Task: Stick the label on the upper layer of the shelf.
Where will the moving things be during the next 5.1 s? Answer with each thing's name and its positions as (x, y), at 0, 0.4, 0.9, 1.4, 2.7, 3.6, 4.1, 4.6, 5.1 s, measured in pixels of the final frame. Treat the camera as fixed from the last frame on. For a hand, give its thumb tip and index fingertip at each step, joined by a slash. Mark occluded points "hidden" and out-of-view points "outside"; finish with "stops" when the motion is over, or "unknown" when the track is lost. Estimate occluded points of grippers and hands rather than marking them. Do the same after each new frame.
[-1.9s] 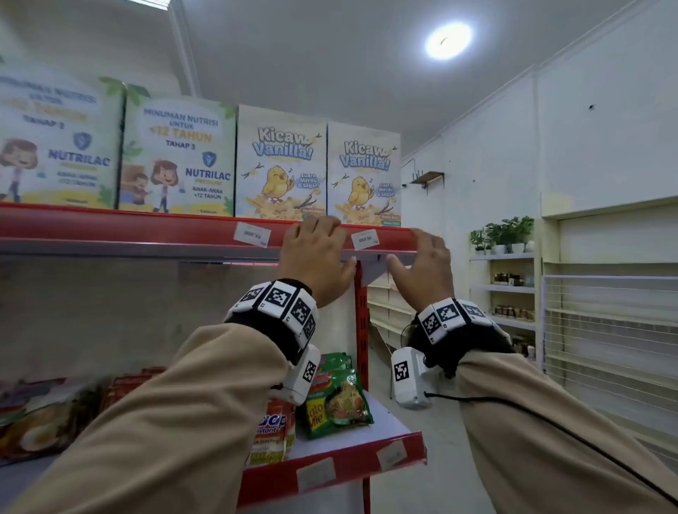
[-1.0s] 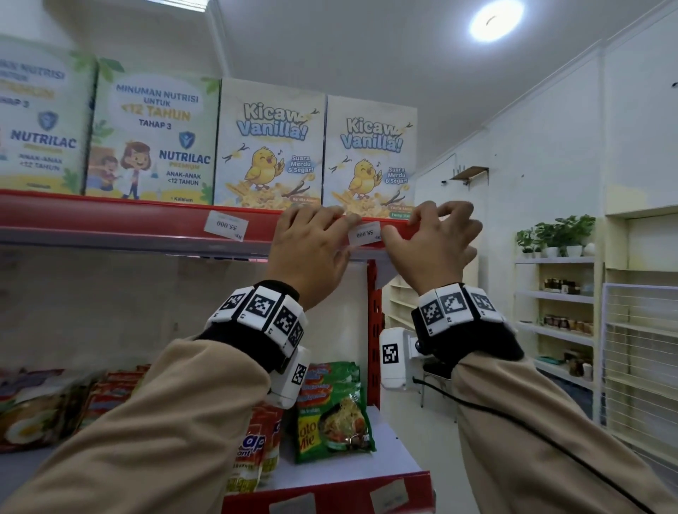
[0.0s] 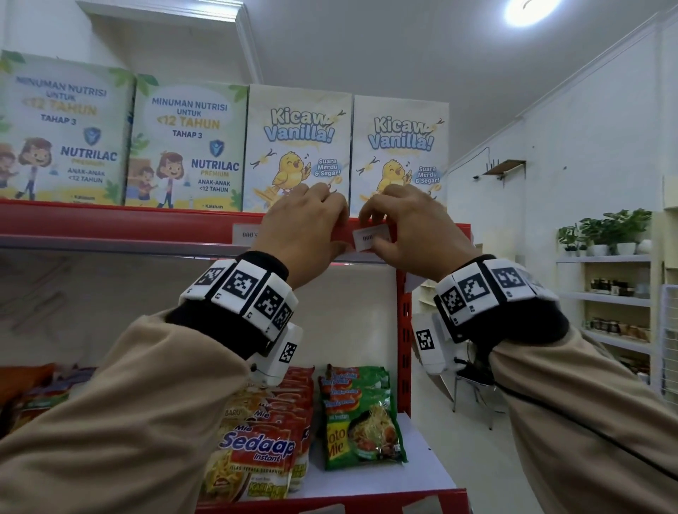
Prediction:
white price label: (370, 237) (363, 232) (348, 203) (357, 190) (349, 241) stops
white price label: (246, 234) (246, 234) (246, 234) (246, 234) (246, 234) (246, 234) (246, 234) (246, 234) (232, 234)
left hand: (352, 242)/(341, 215) (348, 244)/(336, 217) (341, 206)/(330, 211) (339, 226)/(331, 208) (339, 217)/(334, 215) (339, 216)/(336, 217) (334, 220)/(326, 221) (244, 221)/(250, 214) (212, 231)/(201, 212)
right hand: (369, 235)/(363, 218) (357, 227)/(361, 223) (344, 208)/(352, 199) (364, 185)/(358, 182) (356, 228)/(360, 229) (357, 236)/(357, 229) (354, 234)/(357, 223) (285, 230)/(294, 219) (232, 229)/(239, 214)

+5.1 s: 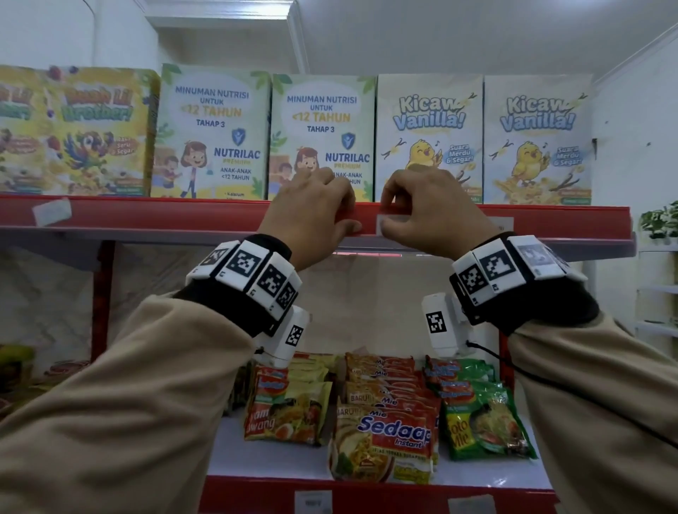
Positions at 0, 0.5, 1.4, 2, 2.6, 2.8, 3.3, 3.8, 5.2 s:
white price label: (388, 224) (378, 222) (350, 199) (280, 177) (243, 207) (244, 210) (248, 220) (252, 224) (254, 222)
left hand: (362, 222)/(348, 203) (360, 220)/(345, 201) (344, 199)/(337, 201) (263, 218)/(248, 203) (246, 215)/(245, 198) (247, 209)/(245, 197) (250, 217)/(243, 206) (244, 209)/(242, 206) (77, 216)/(71, 187)
right hand: (382, 219)/(385, 204) (377, 223)/(383, 214) (366, 191)/(366, 175) (308, 179)/(306, 175) (274, 198)/(267, 196) (269, 201)/(268, 196) (270, 206)/(272, 209) (270, 206)/(271, 208) (78, 211)/(105, 195)

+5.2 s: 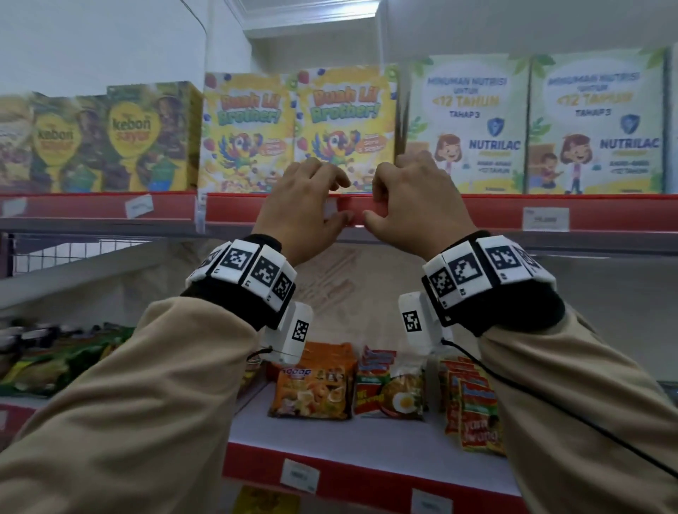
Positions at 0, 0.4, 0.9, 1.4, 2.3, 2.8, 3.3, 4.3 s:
white price label: (331, 208) (331, 208) (318, 214) (312, 217) (297, 173) (292, 189) (288, 200) (268, 198)
left hand: (353, 213)/(345, 185) (307, 219)/(303, 194) (305, 219)/(298, 194) (296, 221)/(287, 197) (285, 191)/(287, 190) (283, 189)/(281, 196) (282, 198)/(271, 198) (261, 199)/(256, 195)
right hand: (362, 208)/(380, 193) (342, 212)/(347, 197) (322, 212)/(317, 193) (321, 212)/(312, 204) (303, 163)/(304, 158) (299, 181)/(307, 178) (291, 192)/(291, 186) (277, 192)/(278, 188)

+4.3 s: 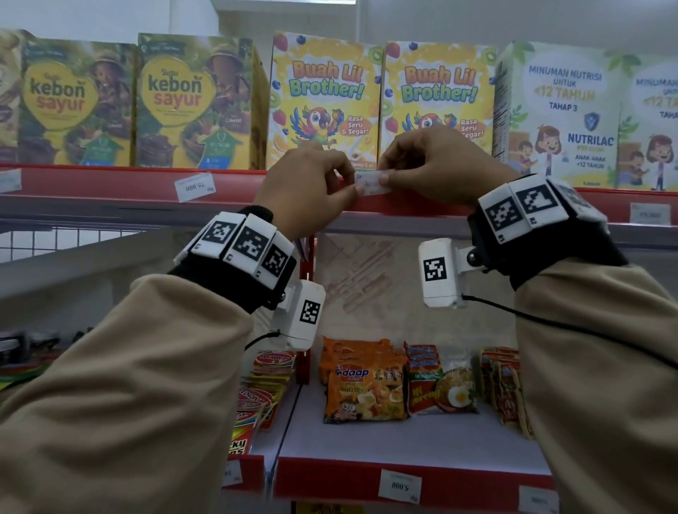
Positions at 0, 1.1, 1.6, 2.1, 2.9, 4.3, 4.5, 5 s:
white price label: (371, 183) (374, 200) (376, 190) (376, 188) (373, 202) stops
left hand: (366, 184)/(353, 180) (360, 186)/(356, 182) (360, 188)/(355, 181) (358, 186)/(354, 179) (358, 185)/(355, 180) (222, 205)/(226, 191) (185, 206)/(181, 172) (159, 208)/(159, 164)
right hand: (383, 176)/(382, 172) (391, 205)/(394, 196) (392, 188)/(389, 177) (395, 197)/(401, 194) (391, 190)/(393, 186) (279, 200)/(279, 175) (241, 205)/(256, 165) (215, 193)/(243, 166)

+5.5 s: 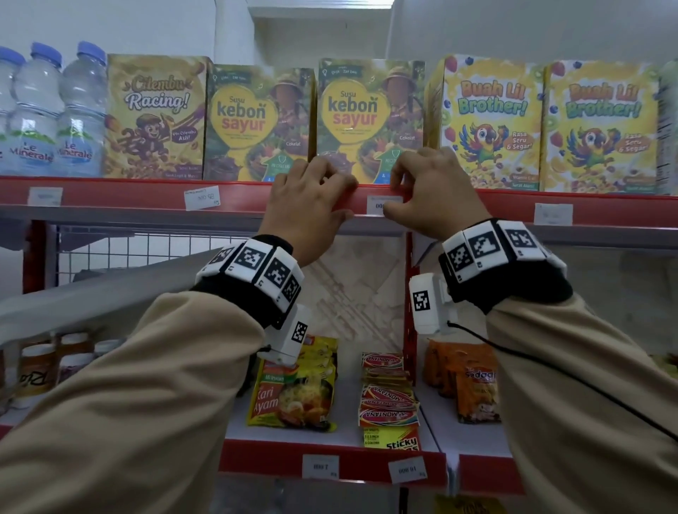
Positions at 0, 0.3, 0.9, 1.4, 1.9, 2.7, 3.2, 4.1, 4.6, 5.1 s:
white price label: (382, 206) (382, 205) (376, 206) (384, 201) (359, 155) (308, 165) (305, 188) (305, 203) (304, 203) (296, 203)
left hand: (352, 210)/(350, 177) (350, 212)/(351, 179) (354, 211)/(344, 182) (348, 213)/(323, 187) (344, 175)/(328, 180) (290, 192)/(280, 182) (297, 184)/(292, 182) (295, 187)/(293, 187) (294, 193)/(286, 184) (258, 202)/(261, 185)
right hand: (384, 203)/(396, 183) (387, 207)/(386, 183) (375, 206)/(377, 190) (382, 184)/(389, 186) (363, 170)/(375, 157) (325, 162)/(319, 163) (316, 180)/(312, 179) (318, 189)/(320, 188) (319, 187)/(318, 185) (312, 192)/(300, 180)

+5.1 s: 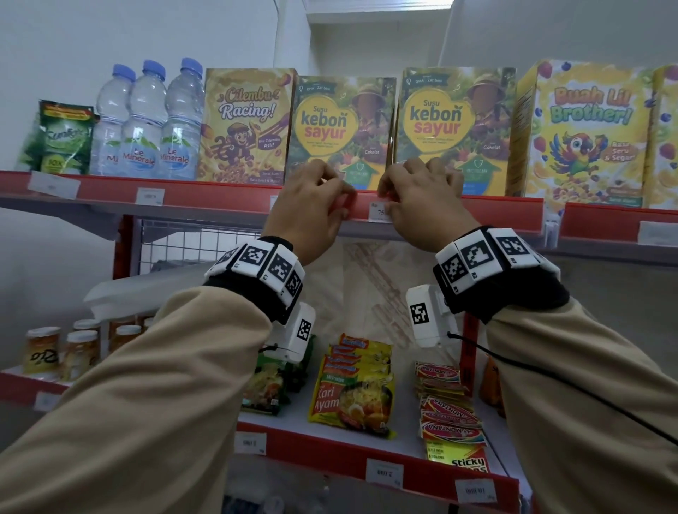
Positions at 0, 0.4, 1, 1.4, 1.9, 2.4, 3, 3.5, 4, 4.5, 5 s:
white price label: (273, 201) (273, 201) (273, 201) (273, 201) (273, 201) (277, 206) (271, 207) (273, 205) (279, 200) (257, 158) (253, 179)
left hand: (340, 209)/(344, 192) (276, 207)/(272, 182) (260, 204)/(261, 184) (262, 206)/(261, 179) (264, 206)/(269, 181) (267, 204)/(267, 182) (268, 205)/(274, 187) (265, 206)/(271, 191) (264, 204)/(264, 185) (248, 166)/(255, 178) (254, 180)/(252, 187)
right hand: (393, 200)/(381, 188) (321, 206)/(332, 189) (291, 207)/(313, 192) (295, 209)/(310, 196) (287, 204)/(313, 191) (278, 207)/(282, 190) (271, 206)/(277, 191) (272, 204)/(282, 196) (276, 193)/(278, 190) (261, 163)/(275, 144) (259, 168)/(254, 166)

